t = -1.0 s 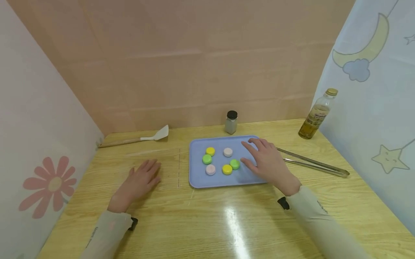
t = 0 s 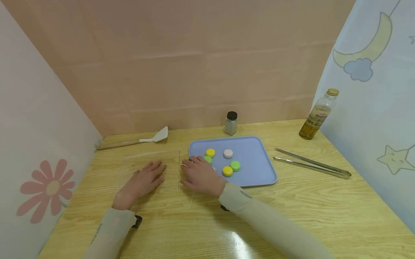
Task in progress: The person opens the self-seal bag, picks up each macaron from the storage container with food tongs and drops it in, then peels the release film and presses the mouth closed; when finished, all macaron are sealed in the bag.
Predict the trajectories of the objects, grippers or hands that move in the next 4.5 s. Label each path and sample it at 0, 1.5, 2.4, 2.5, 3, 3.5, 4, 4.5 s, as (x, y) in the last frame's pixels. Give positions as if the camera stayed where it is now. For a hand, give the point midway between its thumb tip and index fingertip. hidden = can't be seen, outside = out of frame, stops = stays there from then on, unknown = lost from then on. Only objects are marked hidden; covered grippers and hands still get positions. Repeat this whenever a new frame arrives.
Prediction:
left hand: (166, 173) (164, 177) (164, 173) (163, 173) (161, 171) (160, 170) (157, 168) (155, 166)

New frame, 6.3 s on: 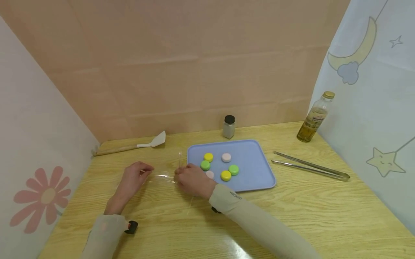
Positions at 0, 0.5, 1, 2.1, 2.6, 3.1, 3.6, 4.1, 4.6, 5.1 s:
right hand: (180, 183) (181, 182) (182, 183) (208, 167) (263, 162) (311, 166) (336, 173) (329, 171) (321, 171) (320, 171)

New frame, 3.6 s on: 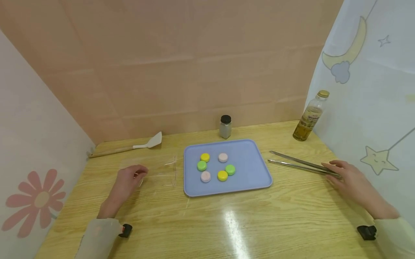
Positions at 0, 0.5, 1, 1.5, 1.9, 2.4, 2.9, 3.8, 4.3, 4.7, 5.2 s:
metal food tongs: (306, 165) (306, 165) (304, 165) (303, 164) (302, 165) (303, 165) (292, 169) (270, 176) stops
right hand: (331, 172) (325, 170) (316, 170) (315, 170) (316, 170) (315, 169) (309, 173) (284, 178) (282, 179) stops

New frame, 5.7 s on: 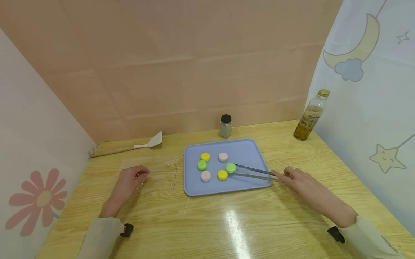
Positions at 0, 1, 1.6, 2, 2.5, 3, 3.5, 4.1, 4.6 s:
metal food tongs: (267, 176) (244, 170) (221, 173) (209, 173) (199, 173) (189, 173) (184, 169) (183, 167) (183, 166)
green macaron: (231, 168) (206, 166) (183, 172) (172, 174) (163, 176) (152, 176) (149, 174) (148, 170) (148, 168)
right hand: (285, 179) (259, 173) (234, 173) (221, 173) (210, 173) (198, 171) (191, 168) stops

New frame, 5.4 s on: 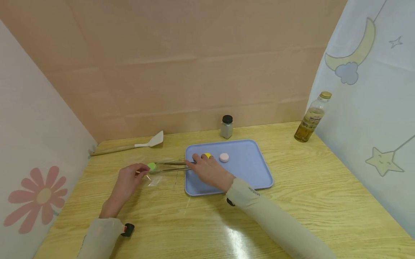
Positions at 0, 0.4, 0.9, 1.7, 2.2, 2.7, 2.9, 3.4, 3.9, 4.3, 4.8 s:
metal food tongs: (187, 166) (189, 167) (199, 167) (225, 172) (250, 179) (265, 183) (267, 183) (265, 185) (259, 184) stops
right hand: (192, 166) (192, 169) (208, 168) (237, 176) (266, 185) (281, 189) (282, 190) (279, 192) (270, 189) (271, 189) (273, 187)

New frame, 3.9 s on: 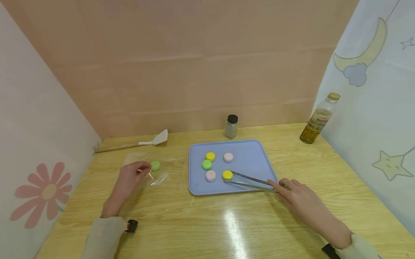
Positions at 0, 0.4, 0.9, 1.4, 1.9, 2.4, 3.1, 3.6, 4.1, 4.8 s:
metal food tongs: (265, 185) (264, 185) (266, 184) (252, 181) (223, 175) (207, 170) (188, 170) (178, 171) stops
yellow macaron: (228, 175) (227, 175) (227, 173) (213, 171) (186, 170) (171, 170) (153, 172) (140, 171) (139, 170) (142, 175)
right hand: (275, 191) (277, 191) (279, 189) (263, 184) (236, 178) (216, 171) (194, 172) (184, 171) (181, 172) (185, 170)

